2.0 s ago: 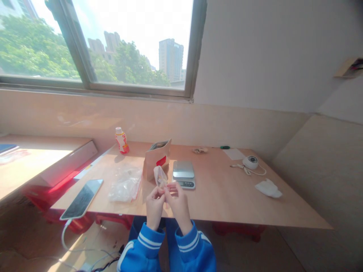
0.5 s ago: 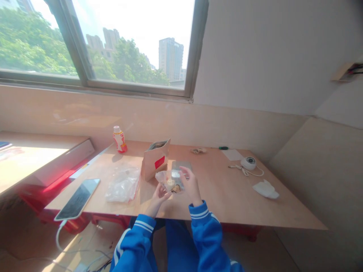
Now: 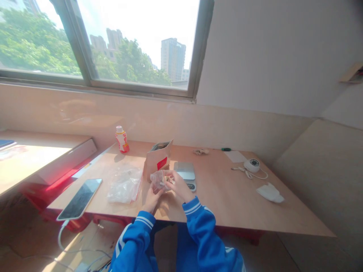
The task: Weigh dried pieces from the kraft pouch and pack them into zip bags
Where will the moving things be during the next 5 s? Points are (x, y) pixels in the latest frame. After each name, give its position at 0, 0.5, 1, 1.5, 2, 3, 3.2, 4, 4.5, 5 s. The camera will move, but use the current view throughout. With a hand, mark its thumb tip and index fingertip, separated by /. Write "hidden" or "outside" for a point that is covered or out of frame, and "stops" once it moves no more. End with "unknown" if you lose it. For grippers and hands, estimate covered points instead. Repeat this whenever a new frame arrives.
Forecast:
dark dried pieces: hidden hidden (174, 157) (159, 145) hidden hidden hidden hidden hidden hidden
right hand: (166, 182)/(166, 174) (161, 182)/(159, 181) (173, 158)/(172, 154) (160, 146)/(157, 143) (171, 143)/(169, 139) (169, 143)/(165, 147) (173, 144)/(168, 148) (163, 190)/(164, 187) (165, 181)/(163, 179) (171, 178)/(169, 176)

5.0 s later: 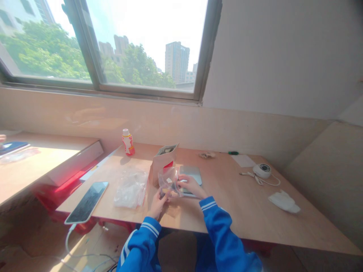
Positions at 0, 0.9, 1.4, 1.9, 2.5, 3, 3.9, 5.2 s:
clear zip bag with red seal: (169, 182) (165, 182) (165, 182) (167, 183) (172, 184) (170, 184) (170, 193) (134, 182)
left hand: (170, 192)/(169, 186) (170, 191)/(169, 188) (169, 191)/(169, 189) (169, 192)/(171, 190) (170, 192)/(171, 188) (170, 192)/(170, 187) (165, 192)/(167, 194) (136, 186)/(137, 178)
right hand: (177, 183)/(176, 180) (169, 146)/(169, 143) (173, 148)/(168, 145) (183, 177)/(180, 179) (168, 192)/(170, 190) (181, 147)/(182, 146) (174, 185)/(177, 184) (204, 161)/(203, 155)

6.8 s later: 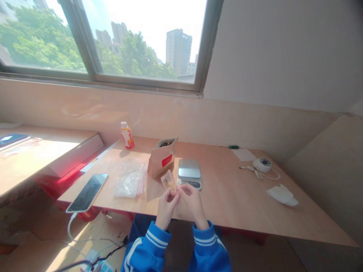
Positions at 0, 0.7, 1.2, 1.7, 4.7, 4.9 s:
clear zip bag with red seal: (170, 182) (187, 186) (175, 177) (176, 180) (168, 177) (169, 178)
left hand: (181, 192)/(176, 200) (167, 187)/(175, 184) (172, 186)/(170, 180) (171, 185)/(169, 179) (169, 192)/(165, 180) (169, 191)/(164, 180)
right hand: (177, 187)/(177, 190) (195, 177)/(193, 179) (183, 178)/(183, 176) (178, 177)/(181, 176) (174, 183)/(171, 187) (170, 188)/(167, 187)

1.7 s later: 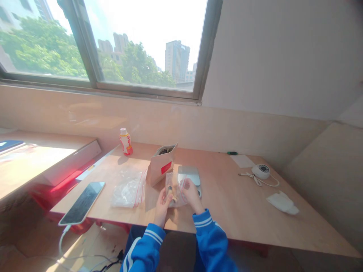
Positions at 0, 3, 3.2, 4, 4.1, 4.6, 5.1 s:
clear zip bag with red seal: (176, 189) (169, 187) stops
pale dried pieces: hidden (169, 198) (170, 195) (179, 148) (168, 145) (164, 150) hidden
right hand: (178, 185)/(180, 183) (174, 192)/(171, 195) (170, 197)/(167, 196) (182, 153)/(182, 147) (171, 149)/(170, 144) (168, 150)/(164, 148) (165, 152)/(160, 154)

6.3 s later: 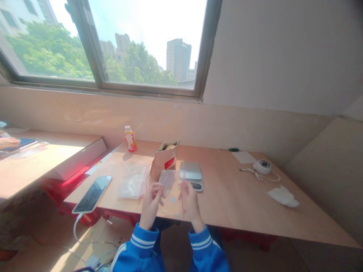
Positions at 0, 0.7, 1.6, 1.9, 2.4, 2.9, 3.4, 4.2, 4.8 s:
clear zip bag with red seal: (172, 188) (135, 178) stops
left hand: (162, 188)/(160, 188) (148, 177)/(148, 172) (163, 187)/(166, 189) (163, 187)/(166, 190) (163, 187)/(166, 190) (163, 188)/(166, 190) (167, 184)/(171, 186) (174, 146)/(174, 148) (173, 152)/(173, 153)
right hand: (183, 183)/(180, 186) (212, 187)/(209, 187) (201, 192)/(194, 185) (206, 189)/(201, 181) (209, 188)/(207, 184) (208, 188)/(206, 187) stops

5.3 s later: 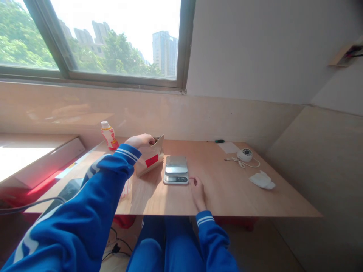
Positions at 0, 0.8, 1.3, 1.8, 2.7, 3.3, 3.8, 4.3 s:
handful of mixed dried pieces: hidden (152, 141) (158, 129) (179, 159) (179, 165) (178, 161) stops

